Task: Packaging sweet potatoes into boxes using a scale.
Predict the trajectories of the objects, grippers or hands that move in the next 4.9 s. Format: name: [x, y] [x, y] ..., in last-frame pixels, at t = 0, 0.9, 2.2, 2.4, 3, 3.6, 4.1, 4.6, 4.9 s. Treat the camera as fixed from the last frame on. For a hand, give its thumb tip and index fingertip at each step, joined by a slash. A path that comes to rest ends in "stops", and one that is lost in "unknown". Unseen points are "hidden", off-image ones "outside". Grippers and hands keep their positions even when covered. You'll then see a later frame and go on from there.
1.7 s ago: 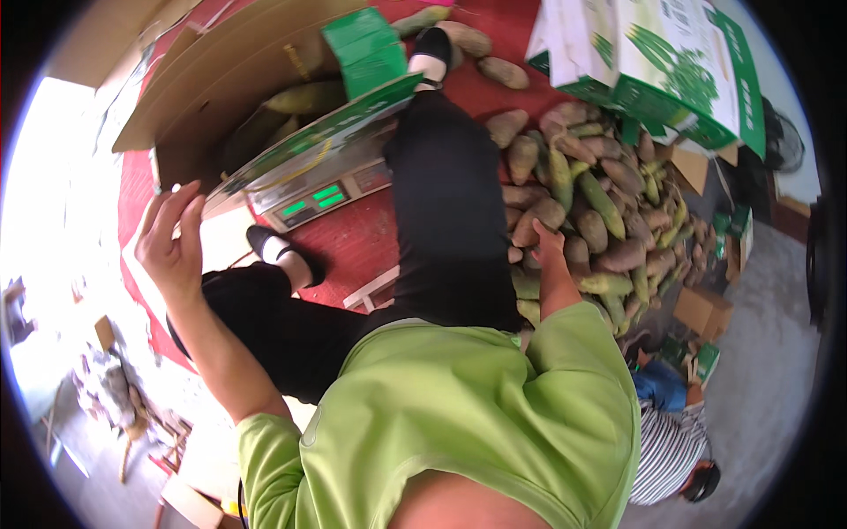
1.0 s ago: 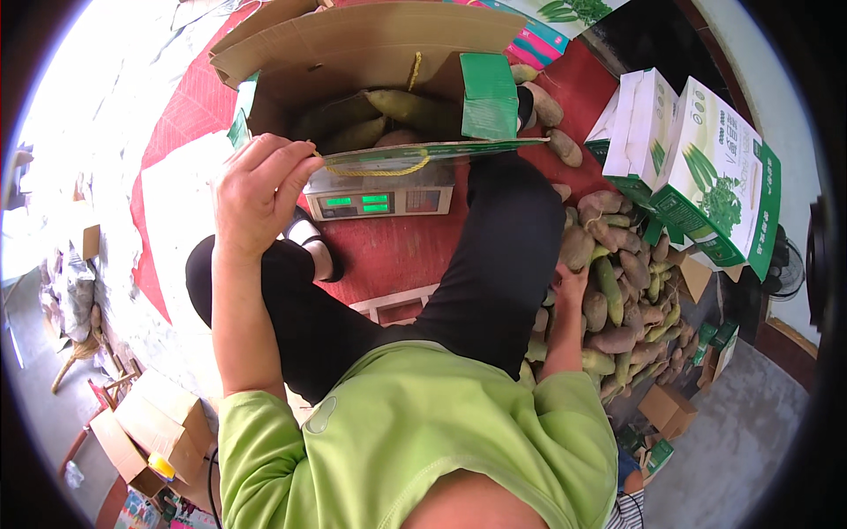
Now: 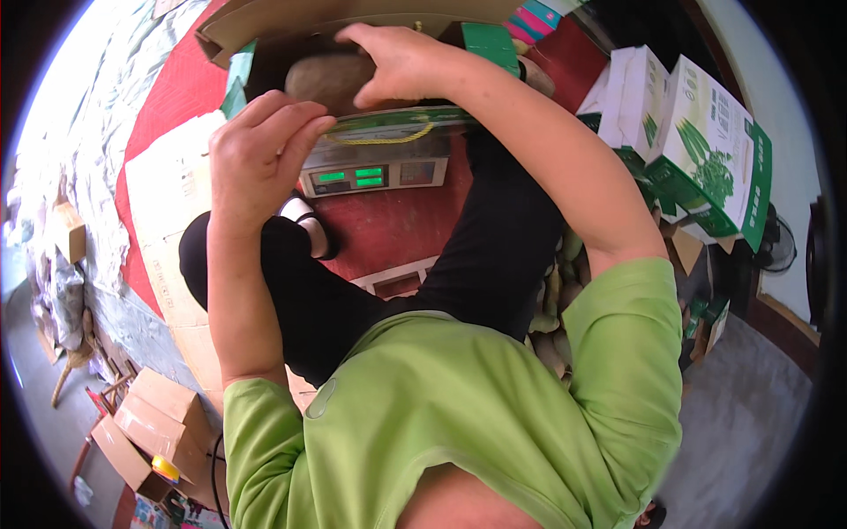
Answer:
green and white cardboard gift box: [371, 66] [415, 75] [351, 63] [359, 65] [222, 108] [172, 311] [241, 368] [255, 394] hidden
plump brown sweet potato: [331, 82] [361, 109] [361, 109] hidden hidden hidden hidden hidden hidden
left hand: [323, 119]/[317, 113] [325, 108]/[324, 101] [332, 138]/[333, 132] [344, 132]/[348, 129] [200, 173]/[204, 174] [170, 373]/[170, 374] [194, 392]/[196, 390] [183, 261]/[185, 253] [359, 172]/[369, 165]
right hand: [370, 107]/[349, 41] [513, 241]/[509, 237] [520, 17]/outside [505, 4]/outside outside [178, 249]/[169, 233] [201, 344]/[201, 328] [611, 92]/[603, 81] [676, 204]/[678, 201]

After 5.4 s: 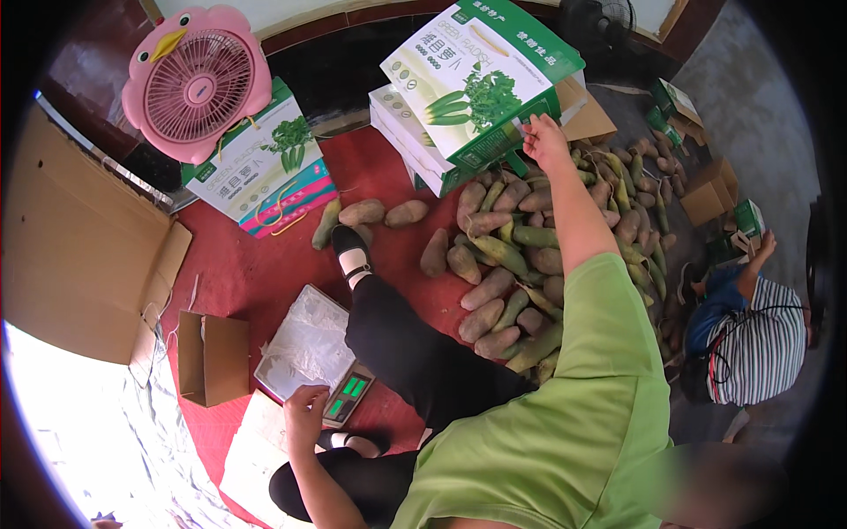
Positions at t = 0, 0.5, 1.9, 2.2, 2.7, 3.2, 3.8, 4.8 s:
green and white cardboard gift box: [479, 79] [462, 89] [246, 364] [264, 363] [265, 353] [266, 360] [269, 359] [263, 371]
long brown sweet potato: [463, 263] [463, 263] [463, 263] [463, 263] [463, 263] [465, 263] [464, 261] [277, 295]
left hand: [325, 396]/[326, 391] [307, 400]/[307, 394] [258, 429]/[254, 427] [269, 421]/[267, 418] [263, 426]/[261, 419] [264, 432]/[261, 424] [272, 435]/[268, 424] [283, 424]/[281, 419]
right hand: [532, 118]/[538, 113] [504, 104]/[516, 99] [315, 285]/[303, 286] [339, 293]/[330, 290] [473, 276]/[469, 273] [476, 281]/[478, 259] [464, 268]/[458, 252] [290, 301]/[265, 265]

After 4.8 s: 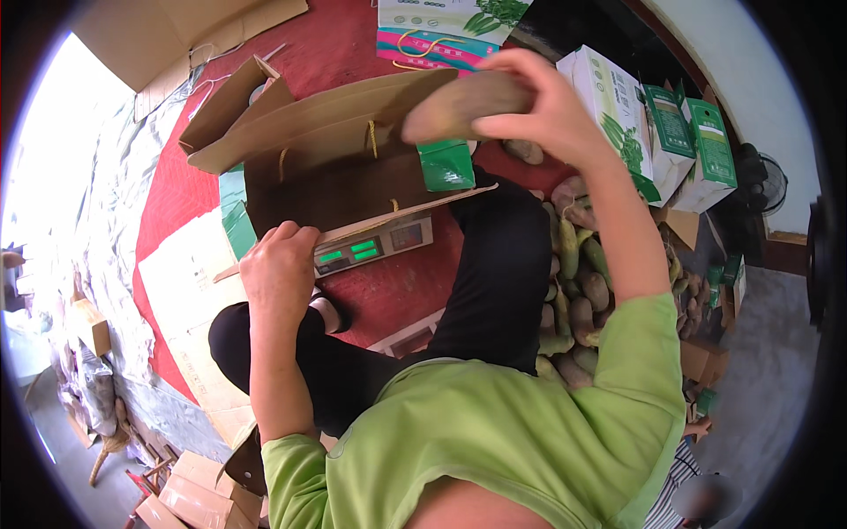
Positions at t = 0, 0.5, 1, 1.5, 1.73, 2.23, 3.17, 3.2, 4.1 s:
green and white cardboard gift box: [341, 165] [343, 165] [360, 162] [360, 168] [362, 157] [360, 161] [347, 164] [347, 164] [354, 161]
long brown sweet potato: [466, 107] [366, 178] hidden hidden hidden hidden hidden hidden hidden
tapered green root vegetable: [568, 249] [568, 249] [568, 249] [568, 249] [570, 248] [575, 246] [390, 167] [375, 175] hidden
right hand: [487, 125]/[486, 73] [376, 193]/[357, 165] [490, 110]/[480, 90] [555, 221]/[560, 213] [548, 227]/[556, 213] [583, 219]/[582, 217] [388, 111]/[384, 124] [345, 133]/[348, 141] [530, 192]/[529, 193]

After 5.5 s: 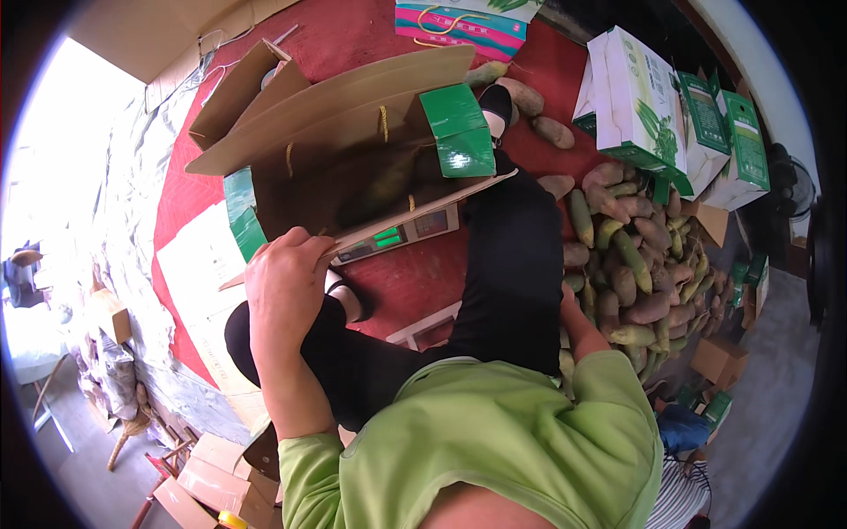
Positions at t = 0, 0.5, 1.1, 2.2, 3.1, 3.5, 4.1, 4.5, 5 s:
green and white cardboard gift box: [355, 159] [351, 163] [348, 157] [380, 143] [359, 152] [353, 161] [344, 162] [334, 159] [364, 151]
reddish brown sweet potato: [566, 291] [596, 156] [342, 184] hidden hidden hidden hidden hidden hidden
large tan sweet potato: [558, 272] [558, 272] [558, 272] [558, 272] [573, 261] [580, 256] [535, 108] [331, 183] hidden
left hand: [330, 251]/[328, 245] [327, 246]/[329, 241] [326, 236]/[326, 232] [317, 233]/[314, 223] [323, 250]/[328, 237] [328, 258]/[333, 247] [327, 240]/[329, 233] [329, 241]/[329, 235] [325, 236]/[327, 227]
right hand: [541, 292]/[544, 286] [628, 169]/[626, 155] [351, 156]/[358, 134] [553, 265]/[562, 265] [541, 287]/[548, 276] [553, 267]/[555, 261] [597, 116]/[592, 92] [343, 165]/[355, 136] [495, 95]/[482, 73]

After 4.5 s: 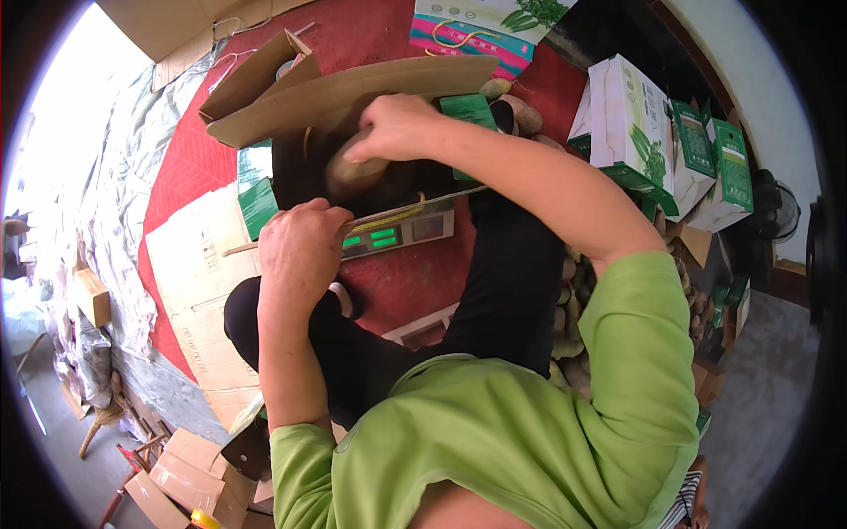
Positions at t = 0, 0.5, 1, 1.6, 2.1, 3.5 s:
green and white cardboard gift box: [357, 145] [387, 142] [406, 142] [394, 139] [387, 139] [363, 146]
long green root vegetable: [571, 333] [571, 333] [571, 333] [571, 333] hidden [353, 146]
left hand: [343, 224]/[343, 219] [341, 218]/[343, 210] [336, 212]/[336, 201] [327, 214]/[326, 204] [342, 225]/[346, 216] [350, 228]/[349, 221]
right hand: [361, 155]/[372, 131] [514, 106]/[501, 86] [572, 283]/[573, 283] [546, 345]/[543, 332] [537, 356]/[534, 336] [401, 140]/[368, 118]

